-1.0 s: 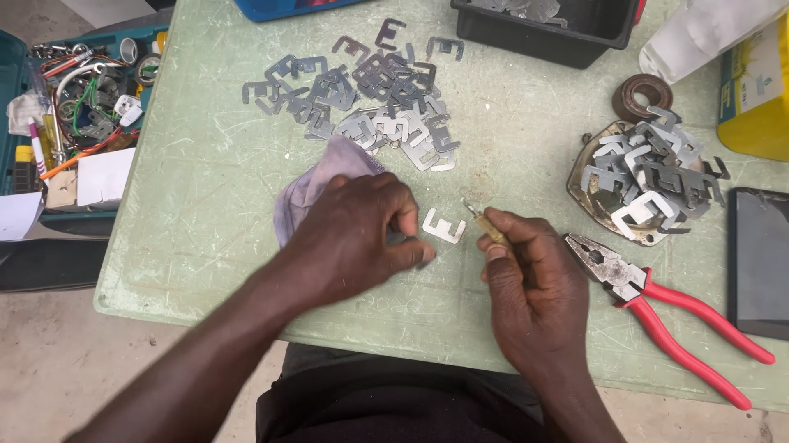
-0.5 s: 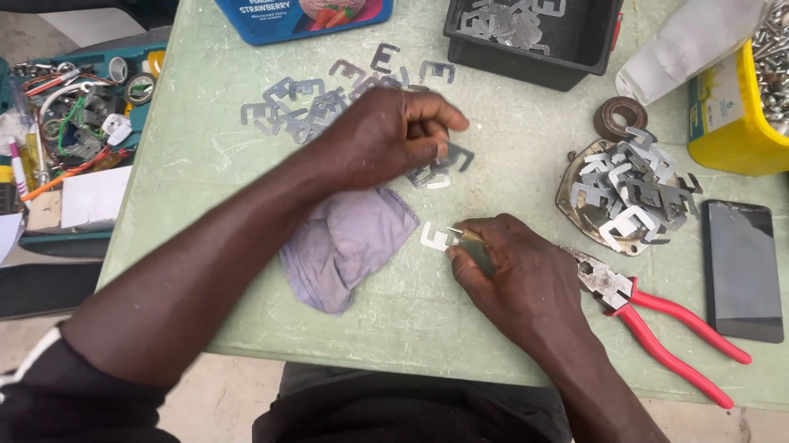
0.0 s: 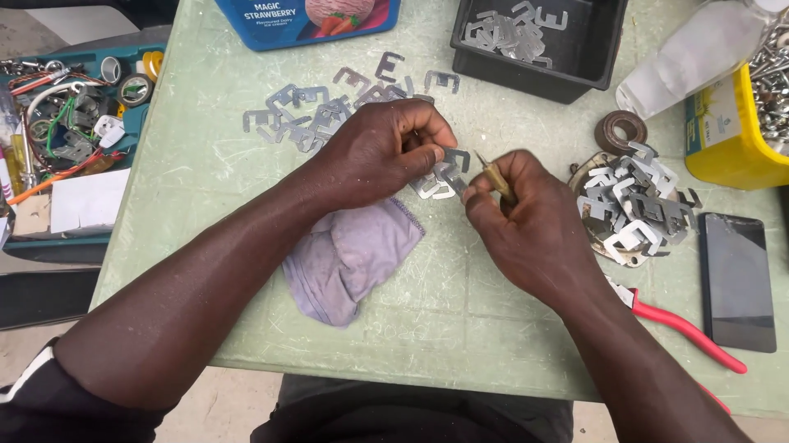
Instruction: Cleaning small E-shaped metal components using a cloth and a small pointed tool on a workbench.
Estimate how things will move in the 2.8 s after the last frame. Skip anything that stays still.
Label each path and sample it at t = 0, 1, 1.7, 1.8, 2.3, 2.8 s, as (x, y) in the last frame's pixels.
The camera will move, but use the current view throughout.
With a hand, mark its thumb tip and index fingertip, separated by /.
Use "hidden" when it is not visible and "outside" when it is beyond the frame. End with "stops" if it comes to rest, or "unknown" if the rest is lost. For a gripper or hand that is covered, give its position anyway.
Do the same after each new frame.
small pointed tool with yellowish handle: (494, 177) (487, 163) (492, 153) (489, 154) (487, 156) (503, 154)
purple cloth: (349, 258) (349, 258) (349, 258) (349, 258) (347, 205) (358, 170)
E-shaped metal plate: (456, 180) (454, 160) (455, 146) (455, 143) (455, 146) (464, 139)
E-shaped metal plate: (454, 161) (449, 153) (449, 144) (450, 141) hidden hidden
left hand: (434, 155)/(450, 149) (442, 142)/(452, 148) (446, 158)/(454, 144) (443, 152)/(451, 143) (422, 255)/(439, 245) (456, 203)/(432, 189)
right hand: (478, 194)/(478, 193) (457, 161)/(454, 166) (471, 157)/(468, 171) (467, 158)/(466, 174) (467, 158)/(478, 185) (475, 155)/(484, 180)

